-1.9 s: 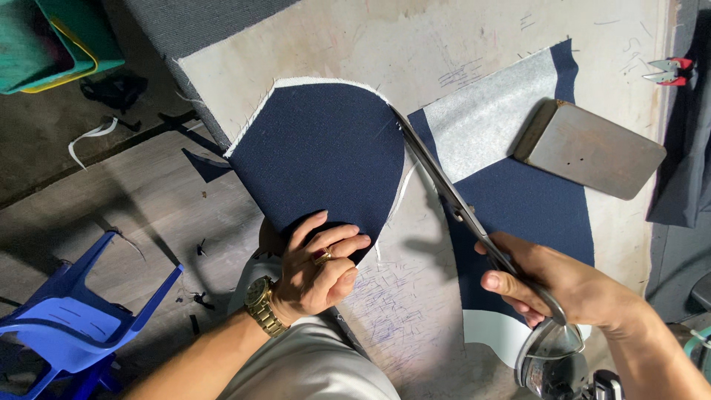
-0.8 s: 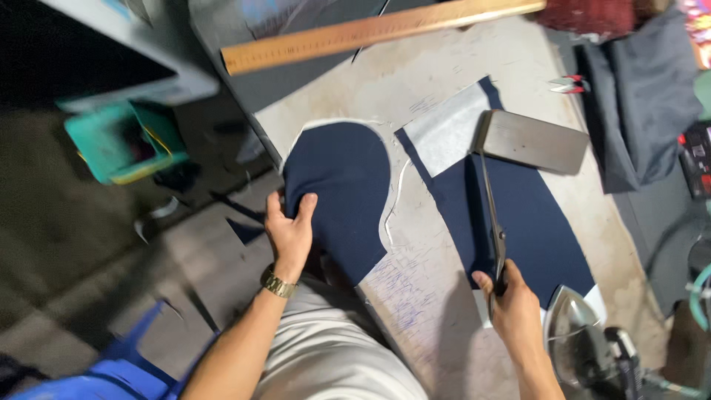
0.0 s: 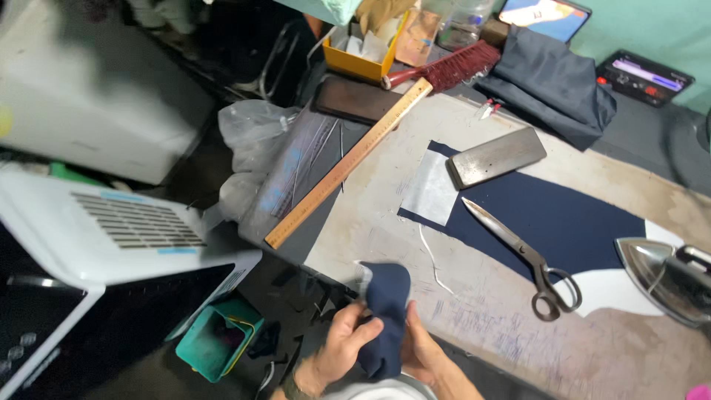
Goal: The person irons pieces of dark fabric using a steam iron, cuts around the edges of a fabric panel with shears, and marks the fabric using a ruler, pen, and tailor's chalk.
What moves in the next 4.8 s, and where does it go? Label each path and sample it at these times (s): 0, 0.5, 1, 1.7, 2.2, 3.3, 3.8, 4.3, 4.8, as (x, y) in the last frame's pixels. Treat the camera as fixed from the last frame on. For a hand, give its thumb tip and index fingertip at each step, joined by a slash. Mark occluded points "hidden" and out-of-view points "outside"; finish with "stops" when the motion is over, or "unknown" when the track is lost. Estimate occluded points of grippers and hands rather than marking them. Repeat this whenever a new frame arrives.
navy sleeve panel with white-backed cap: (383, 311) hidden hidden hidden hidden hidden (399, 389) (494, 295) (412, 244)
red hand brush: (450, 69) (457, 68) (453, 126) (374, 222) (410, 332) (366, 366) (406, 87) stops
left hand: (380, 320)/(386, 307) (418, 72)/(416, 78) (396, 124)/(399, 113) (321, 219)/(325, 214) (357, 305)/(362, 304) (356, 312)/(365, 311) (416, 228)/(429, 215) (379, 260)/(380, 252) (362, 184)/(356, 176)

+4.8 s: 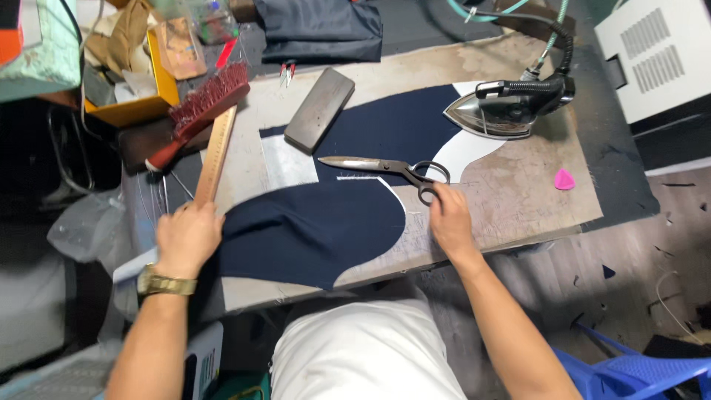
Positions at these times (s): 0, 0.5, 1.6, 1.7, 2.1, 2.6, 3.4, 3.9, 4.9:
large tailor's shears: (391, 168) (404, 182) (415, 308) (410, 310) (403, 309) (402, 312) (411, 310) (419, 313) (434, 296)
navy sleeve panel with white-backed cap: (306, 233) (283, 233) (290, 231) (293, 230) (297, 229) stops
left hand: (223, 218)/(214, 216) (390, 249)/(382, 240) (401, 253)/(402, 252) stops
right hand: (434, 198)/(431, 185) (438, 214)/(429, 195) (404, 349)/(398, 346) (396, 345)/(392, 344) (386, 340)/(383, 344) (385, 343)/(384, 347) (396, 343)/(397, 349) (408, 350)/(409, 355) (438, 334)/(433, 344)

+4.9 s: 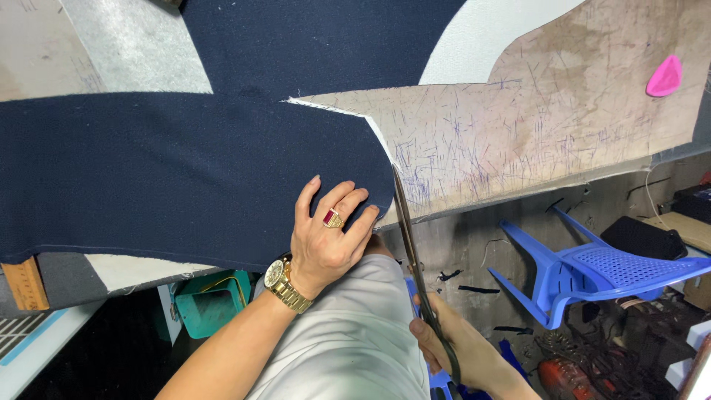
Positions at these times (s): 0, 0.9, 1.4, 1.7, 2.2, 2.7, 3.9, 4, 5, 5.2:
large tailor's shears: (414, 270) (429, 249) (433, 236) (433, 226) (431, 218) (464, 243) (319, 136) (323, 136) (328, 134) (333, 129)
navy sleeve panel with white-backed cap: (189, 178) (184, 175) (184, 173) (183, 172) (183, 172) (105, 175) (153, 169) stops
left hand: (367, 217)/(374, 210) (364, 210)/(371, 212) (364, 211)/(370, 211) (362, 212)/(370, 211) (363, 212)/(370, 211) (229, 201)/(195, 183) (338, 147)/(327, 137) (338, 144)/(327, 136) (342, 140)/(323, 129) (348, 135)/(330, 124)
right hand: (413, 322)/(405, 314) (431, 297)/(430, 296) (437, 289)/(445, 291) (439, 280)/(439, 273) (433, 270)/(445, 269) (482, 307)/(454, 286) outside outside outside outside

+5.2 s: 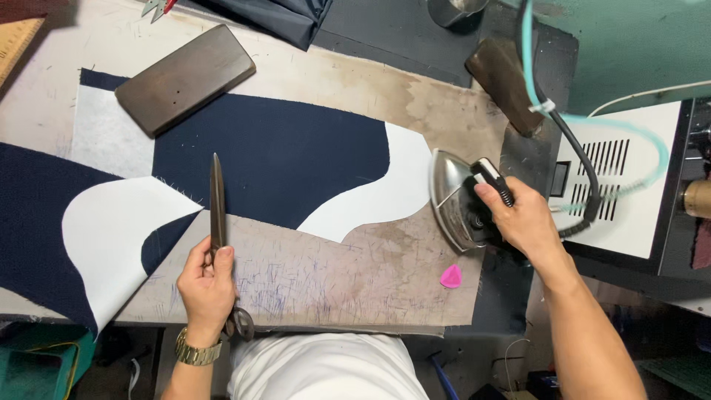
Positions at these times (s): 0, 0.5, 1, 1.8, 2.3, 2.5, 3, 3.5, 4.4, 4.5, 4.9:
large tailor's shears: (220, 242) (220, 243) (220, 243) (217, 244) (221, 253) (205, 257) (263, 305) (345, 312) (315, 301) stops
navy sleeve panel with white-backed cap: (67, 233) (67, 233) (67, 233) (67, 233) (67, 233) (67, 233) outside (84, 254) (140, 274) (141, 276) (147, 275)
steam iron: (480, 206) (406, 199) (387, 199) (382, 200) (388, 201) stops
left hand: (227, 250)/(221, 237) (226, 251)/(219, 239) (229, 251)/(221, 238) (227, 251)/(218, 238) (223, 251)/(227, 241) (206, 261)/(221, 247) (111, 219)/(63, 190) (230, 327)/(234, 319) (251, 305)/(254, 297) stops
right hand: (479, 185)/(495, 207) (387, 205)/(415, 203) (365, 213)/(399, 204) (353, 216)/(390, 208) (274, 324)/(265, 313) (271, 330)/(266, 306) (259, 364)/(265, 350) (358, 357)/(361, 353) (324, 348)/(330, 331) stops

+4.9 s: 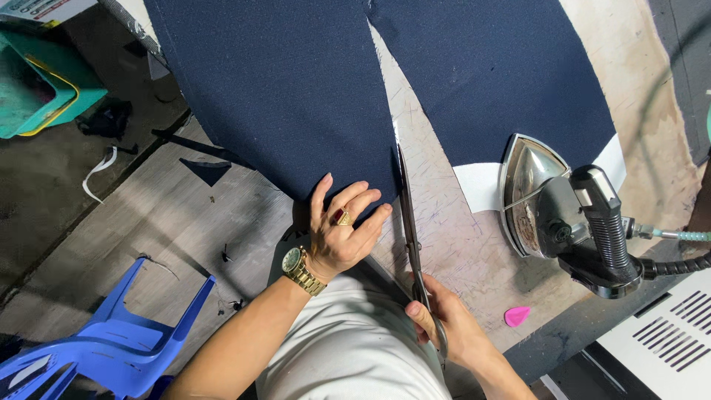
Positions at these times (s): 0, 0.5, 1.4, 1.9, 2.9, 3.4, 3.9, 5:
large tailor's shears: (414, 249) (415, 249) (415, 222) (408, 201) (402, 182) (426, 216) hidden (311, 367)
navy sleeve panel with white-backed cap: (283, 94) (280, 92) (279, 88) (278, 80) (284, 90) outside outside outside
red hand brush: hidden hidden hidden hidden hidden hidden outside (241, 256)
left hand: (378, 214)/(387, 209) (377, 215)/(388, 208) (376, 213)/(386, 206) (367, 223)/(377, 219) (370, 224)/(376, 219) (290, 193)/(298, 186) outside (245, 218)/(243, 183)
right hand: (409, 306)/(399, 286) (413, 307)/(406, 298) (413, 277)/(405, 268) (407, 264)/(394, 245) (390, 241)/(391, 229) (421, 281)/(417, 269) unknown

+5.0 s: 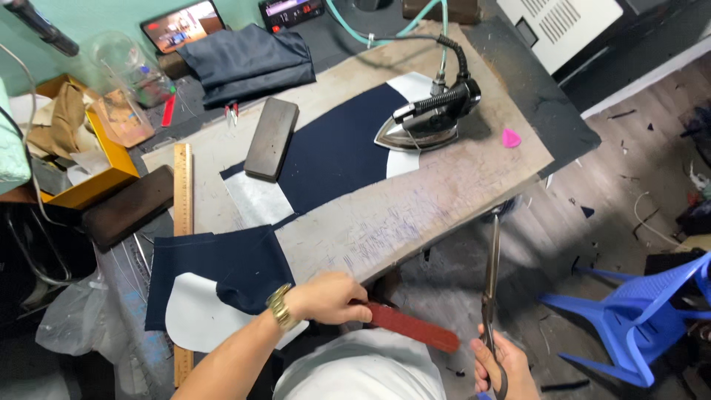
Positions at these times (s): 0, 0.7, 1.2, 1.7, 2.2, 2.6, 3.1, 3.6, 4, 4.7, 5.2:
large tailor's shears: (489, 300) (539, 175) (522, 99) (523, 103) (520, 89) stops
navy sleeve panel with white-backed cap: (222, 283) (222, 283) (222, 283) (191, 288) (179, 298) stops
red hand brush: (405, 326) (182, 138) stops
steam iron: (428, 120) (428, 120) (428, 120) (428, 120) (428, 120) (428, 120) (423, 124) (475, 103) (523, 100) (401, 147) (401, 162)
flat metal weight block: (272, 138) (274, 132) (257, 98) (257, 98) (257, 98) (261, 93) (331, 145) (415, 137) (390, 91) (289, 194) (288, 191)
left hand: (369, 304)/(354, 302) (281, 160)/(259, 138) (289, 124)/(286, 98) (199, 301)/(207, 304) (243, 188)/(231, 175) (279, 101)/(260, 79) (344, 155)/(325, 129) (427, 144)/(420, 122) (406, 105)/(396, 84) (311, 194)/(288, 188) (309, 190)/(287, 185)
right hand: (472, 342)/(473, 332) (525, 190)/(537, 183) (522, 130)/(535, 114) (530, 123)/(537, 112) (516, 157)/(517, 151) (580, 283)/(595, 283) (424, 110)/(422, 95) (474, 64)/(473, 61) (521, 61)/(529, 73) (389, 146)/(405, 132) (386, 162)/(404, 151)

